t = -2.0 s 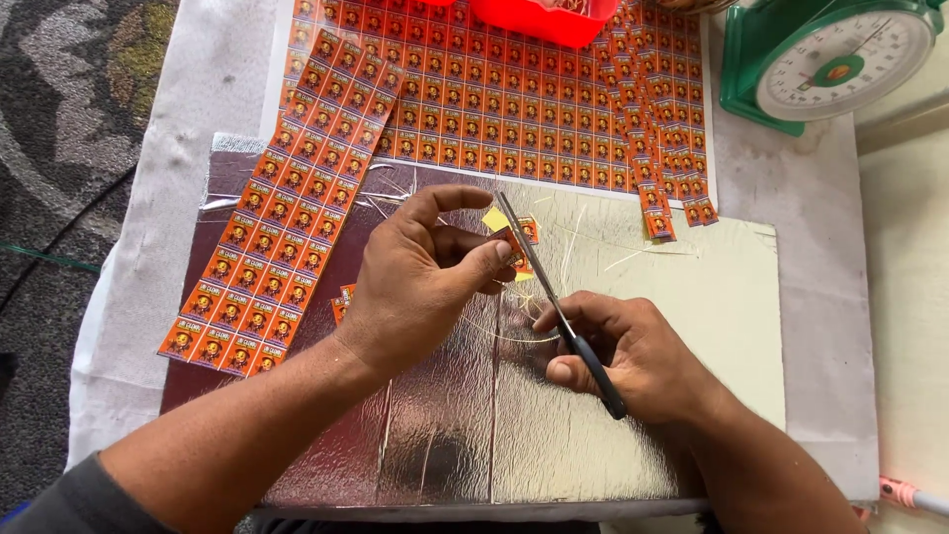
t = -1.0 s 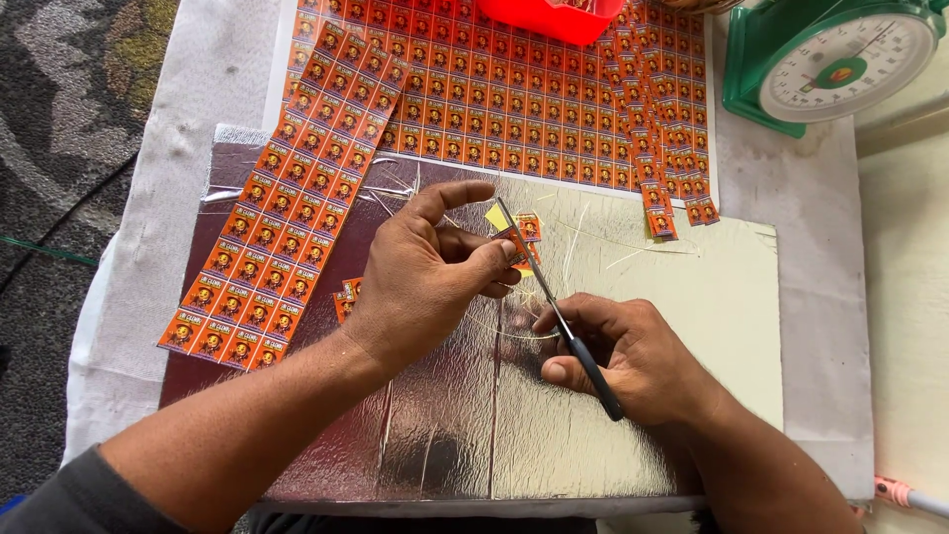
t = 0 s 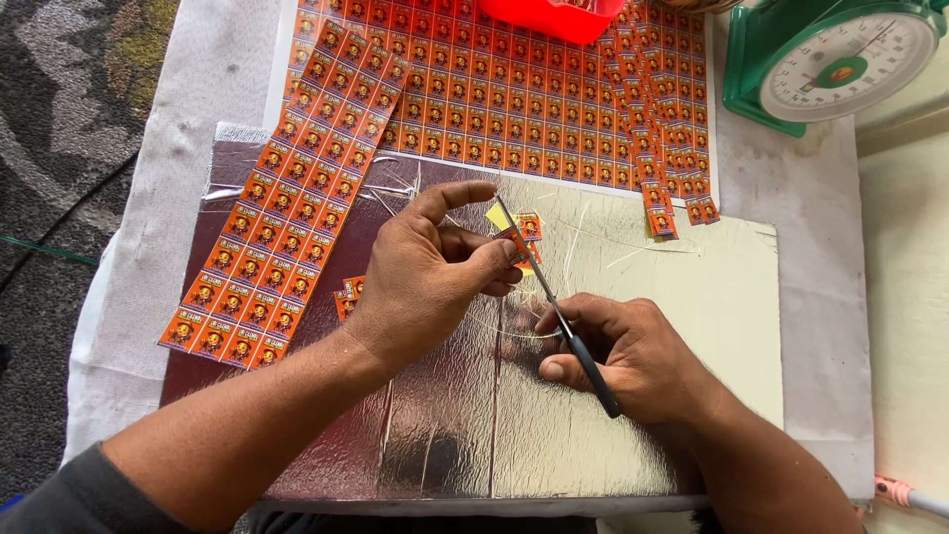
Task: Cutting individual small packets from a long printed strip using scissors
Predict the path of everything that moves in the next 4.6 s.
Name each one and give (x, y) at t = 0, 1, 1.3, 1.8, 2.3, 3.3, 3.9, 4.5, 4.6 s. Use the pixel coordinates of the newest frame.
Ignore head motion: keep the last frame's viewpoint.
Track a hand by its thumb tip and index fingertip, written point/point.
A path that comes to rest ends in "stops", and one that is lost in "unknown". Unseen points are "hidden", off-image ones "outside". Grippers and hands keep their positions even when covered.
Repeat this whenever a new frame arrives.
black-handled scissors: (560, 317) (559, 315) (561, 315) (560, 315) (591, 273) (604, 266) (624, 248) (577, 308) (573, 310)
small orange printed packet: (512, 243) (511, 245) (512, 245) (511, 248) (523, 263) (542, 303) (555, 283) (519, 253) (518, 248)
left hand: (513, 246)/(495, 194) (513, 245)/(494, 191) (511, 249)/(491, 189) (512, 249)/(493, 192) (521, 270)/(529, 256) (523, 308)/(530, 268) (547, 302)/(542, 270) (516, 251)/(502, 218) (515, 247)/(501, 214)
right hand: (543, 370)/(543, 340) (542, 370)/(543, 340) (542, 371)/(544, 340) (541, 371)/(548, 347) (564, 328)/(570, 288) (557, 312)/(573, 268) (568, 300)/(585, 262) (561, 364)/(552, 327) (558, 365)/(550, 333)

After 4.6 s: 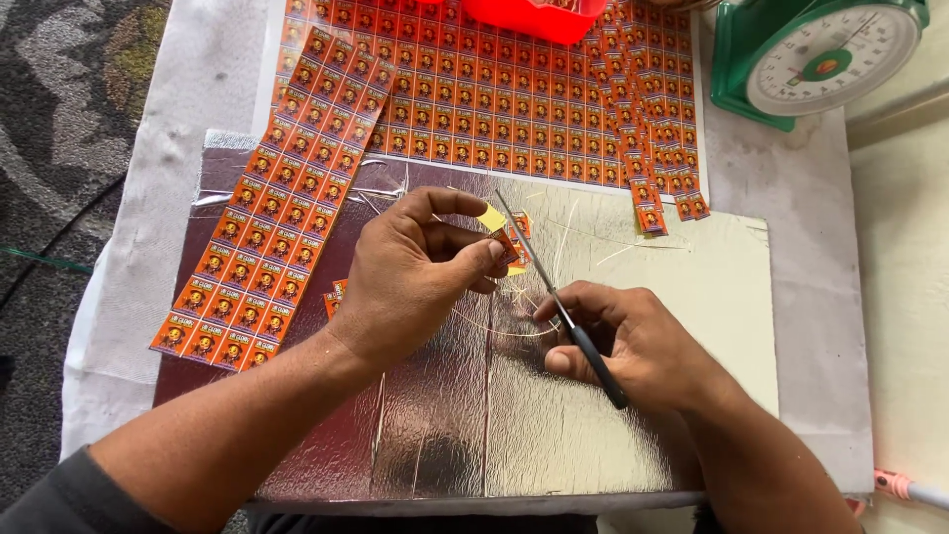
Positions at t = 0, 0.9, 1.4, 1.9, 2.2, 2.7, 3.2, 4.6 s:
black-handled scissors: (560, 307) (553, 311) (551, 310) (551, 310) (550, 309) (550, 309) (551, 309) (566, 283)
left hand: (499, 245)/(485, 213) (496, 247)/(469, 207) (498, 247)/(470, 207) (498, 247)/(473, 208) (498, 247)/(472, 208) (496, 248)/(473, 207) (495, 248)/(474, 207) (507, 254)/(497, 239)
right hand: (546, 361)/(539, 330) (540, 364)/(534, 331) (538, 365)/(533, 330) (537, 365)/(535, 334) (539, 367)/(536, 334) (539, 367)/(538, 337) (537, 366)/(540, 341) (549, 330)/(547, 308)

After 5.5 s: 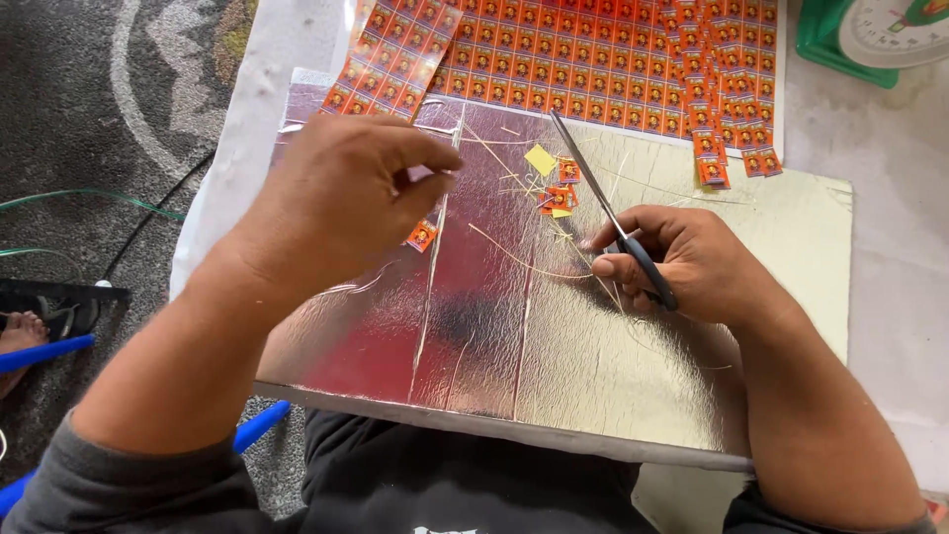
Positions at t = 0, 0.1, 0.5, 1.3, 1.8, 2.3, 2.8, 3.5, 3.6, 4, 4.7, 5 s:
black-handled scissors: (614, 223) (615, 219) (619, 219) (623, 220) (662, 174) (629, 194) (603, 233) (595, 239) stops
small orange printed packet: (560, 196) (560, 196) (560, 196) (568, 194) (591, 230) (581, 208) (555, 166) stops
left hand: (441, 179)/(457, 166) (492, 188)/(504, 180) (556, 209)/(568, 187) (552, 203)/(567, 189) (583, 231)/(599, 217) (579, 214)/(593, 181) (554, 154)/(557, 153) (546, 148)/(551, 151) stops
right hand: (597, 268)/(591, 254) (597, 265)/(591, 251) (597, 266)/(598, 249) (597, 268)/(601, 242) (595, 234)/(621, 188) (595, 252)/(608, 214) (587, 285)/(582, 252) (577, 291)/(574, 260) stops

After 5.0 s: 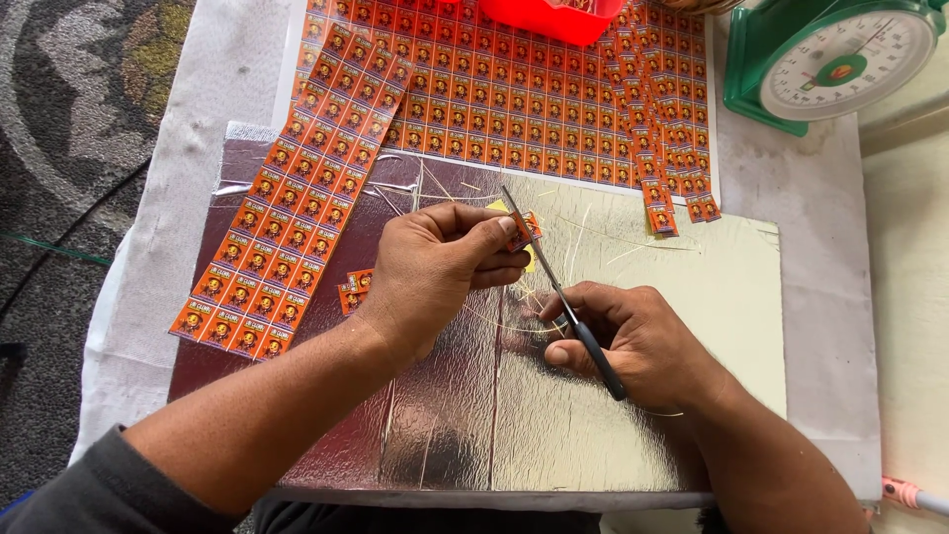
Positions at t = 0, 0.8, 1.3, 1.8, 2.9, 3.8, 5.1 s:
black-handled scissors: (564, 300) (564, 300) (564, 298) (564, 299) (610, 251) (635, 244) (571, 303)
small orange printed packet: (517, 231) (517, 232) (516, 232) (516, 232) (541, 295) (565, 285) (525, 242)
left hand: (512, 221)/(515, 222) (512, 223)/(515, 224) (511, 222)/(514, 223) (512, 222)/(515, 223) (536, 295)/(551, 239) (562, 290)/(564, 269) (519, 236)/(488, 197)
right hand: (549, 355)/(545, 322) (548, 354)/(547, 324) (549, 353)/(547, 322) (550, 352)/(548, 320) (568, 307)/(578, 266) (574, 298)/(593, 265) (560, 362)/(554, 328)

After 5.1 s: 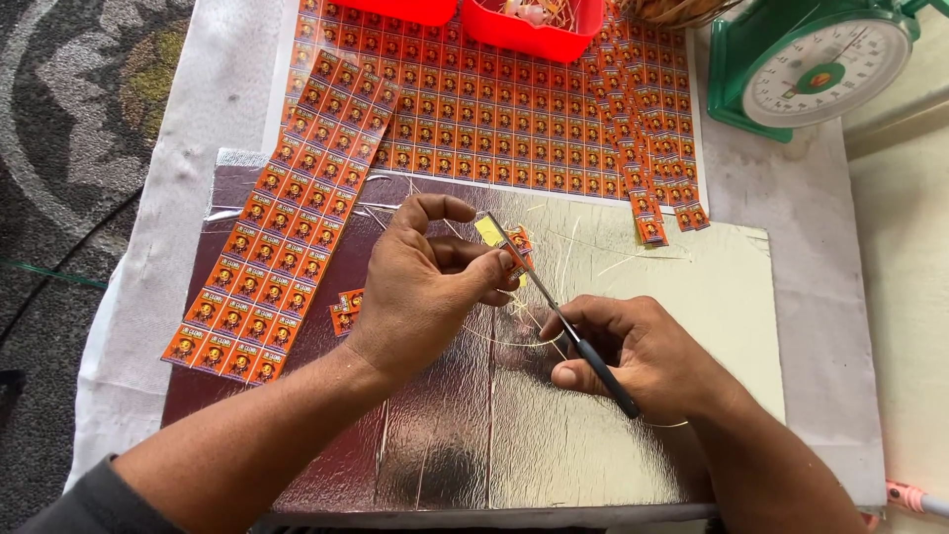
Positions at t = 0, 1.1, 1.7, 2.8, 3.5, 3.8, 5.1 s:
black-handled scissors: (560, 316) (562, 318) (563, 318) (563, 316) (607, 261) (596, 257) (594, 264)
small orange printed packet: (512, 258) (512, 261) (511, 261) (511, 261) (501, 236) (479, 274) (369, 322)
left hand: (505, 252)/(474, 214) (507, 255)/(479, 219) (504, 259)/(479, 220) (506, 257)/(480, 219) (490, 234)/(500, 211) (478, 260)/(491, 250) (477, 234)/(500, 227)
right hand: (552, 376)/(545, 341) (551, 378)/(548, 345) (551, 377)/(549, 344) (553, 376)/(554, 344) (586, 299)/(624, 266) (575, 306)/(619, 269) (581, 305)/(614, 270)

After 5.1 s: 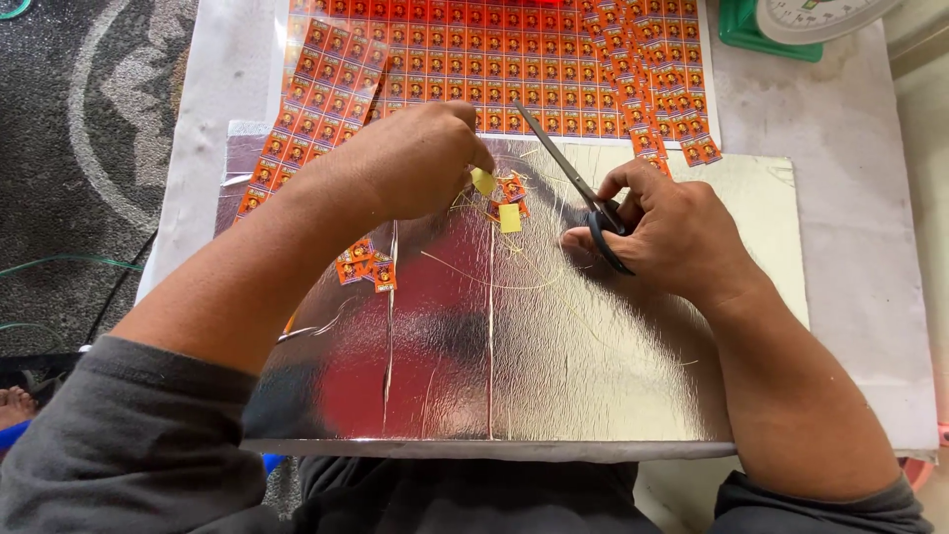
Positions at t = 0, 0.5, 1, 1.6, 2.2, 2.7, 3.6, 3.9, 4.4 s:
black-handled scissors: (587, 199) (585, 195) (584, 196) (585, 198) (587, 196) (577, 197) (587, 176) (576, 186) (591, 179)
small orange packet with yellow back: (483, 181) (476, 191) (476, 196) (473, 201) (464, 218) hidden hidden hidden (508, 292)
small orange printed packet: (510, 187) (510, 187) (510, 187) (490, 206) (491, 218) (511, 225) (546, 238) (534, 247) (546, 238)
left hand: (468, 178)/(493, 171) (459, 191)/(470, 182) (455, 195)/(464, 184) (462, 192)/(478, 183) (475, 224)/(482, 219) (514, 256)/(530, 251) (510, 267)/(525, 235) (501, 245)/(504, 240) (508, 320)/(506, 321)
right hand: (575, 241)/(609, 203) (572, 242)/(608, 203) (574, 241)/(609, 204) (574, 242)/(608, 206) (572, 242)/(610, 202) (547, 261)/(558, 207) (555, 251)/(568, 210) (543, 260)/(555, 220) (555, 254)/(569, 211)

